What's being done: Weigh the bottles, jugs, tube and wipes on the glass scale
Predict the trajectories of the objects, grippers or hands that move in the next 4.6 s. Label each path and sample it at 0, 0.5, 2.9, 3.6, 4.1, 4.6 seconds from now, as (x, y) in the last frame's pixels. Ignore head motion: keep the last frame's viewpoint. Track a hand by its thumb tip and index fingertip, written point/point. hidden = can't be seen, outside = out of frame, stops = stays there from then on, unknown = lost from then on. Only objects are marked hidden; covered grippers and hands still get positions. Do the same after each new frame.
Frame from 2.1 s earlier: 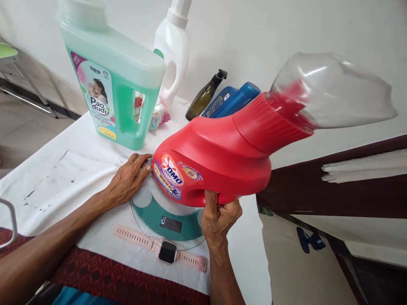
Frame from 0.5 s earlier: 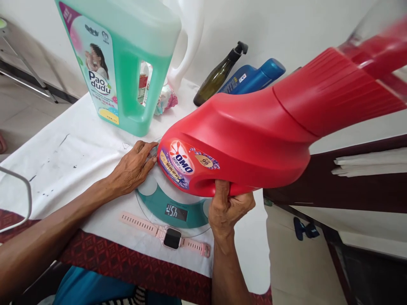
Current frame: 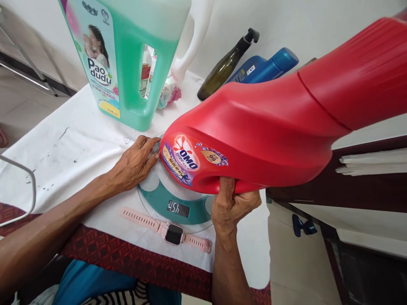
red OMO detergent jug: (258, 131) (250, 137) (45, 72) stops
dark green pump bottle: (223, 69) (223, 69) (223, 69) (218, 66) (254, 106) (226, 161)
right hand: (224, 170)/(224, 186) (255, 175)/(244, 192) (187, 77)/(202, 76) (230, 41)/(234, 44) (296, 71)/(279, 69) (234, 153)/(225, 137)

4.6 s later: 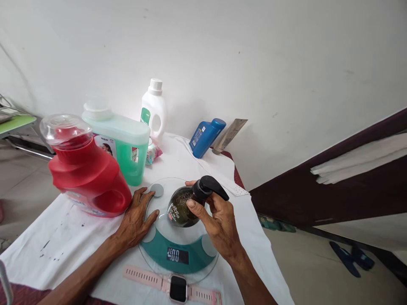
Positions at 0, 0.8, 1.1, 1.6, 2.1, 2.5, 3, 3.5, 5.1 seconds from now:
dark green pump bottle: (188, 204) (188, 205) (188, 205) (188, 205) (188, 205) (189, 202) (198, 173) (173, 126) (170, 125)
right hand: (188, 199)/(186, 188) (216, 203)/(210, 200) (212, 202)/(209, 201) (209, 203)/(207, 202) (203, 219)/(206, 196) (176, 207)/(187, 194) (189, 172)/(196, 167) (168, 129)/(175, 124) unknown

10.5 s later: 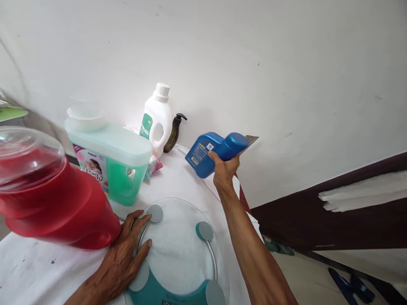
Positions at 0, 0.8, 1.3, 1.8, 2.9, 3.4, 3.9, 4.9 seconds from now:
blue plastic bottle: (213, 152) (192, 142) stops
beige Rejoice tube: (248, 143) (248, 143) (250, 151) (254, 164) (201, 234) stops
right hand: (210, 151)/(224, 146) (208, 144)/(234, 138) unknown

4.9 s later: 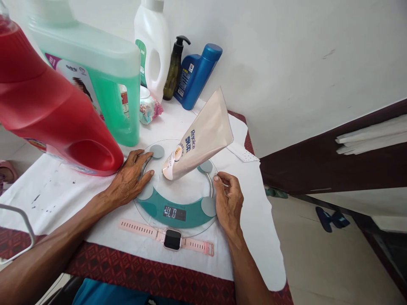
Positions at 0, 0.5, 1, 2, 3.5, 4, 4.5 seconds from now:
red OMO detergent jug: (53, 113) (53, 113) (53, 113) (53, 113) (59, 127) (46, 124) (121, 130)
beige Rejoice tube: (199, 140) (199, 140) (198, 142) (183, 81) (175, 87) stops
right hand: (217, 176)/(217, 175) (185, 212)/(218, 157) (157, 166)/(165, 164) (159, 95)/(173, 91) (66, 152)/(94, 147) (29, 145)/(76, 142) unknown

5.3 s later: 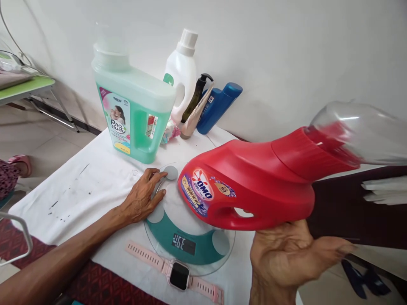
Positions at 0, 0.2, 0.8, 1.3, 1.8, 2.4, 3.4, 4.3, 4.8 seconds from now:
red OMO detergent jug: (251, 185) (251, 185) (251, 185) (251, 185) (251, 185) (253, 181) hidden (291, 131) (295, 121)
right hand: (337, 230)/(271, 212) (319, 237)/(271, 235) (266, 220)/(252, 242) (245, 218)/(245, 242) (254, 222)/(250, 246) (256, 222)/(241, 217) unknown

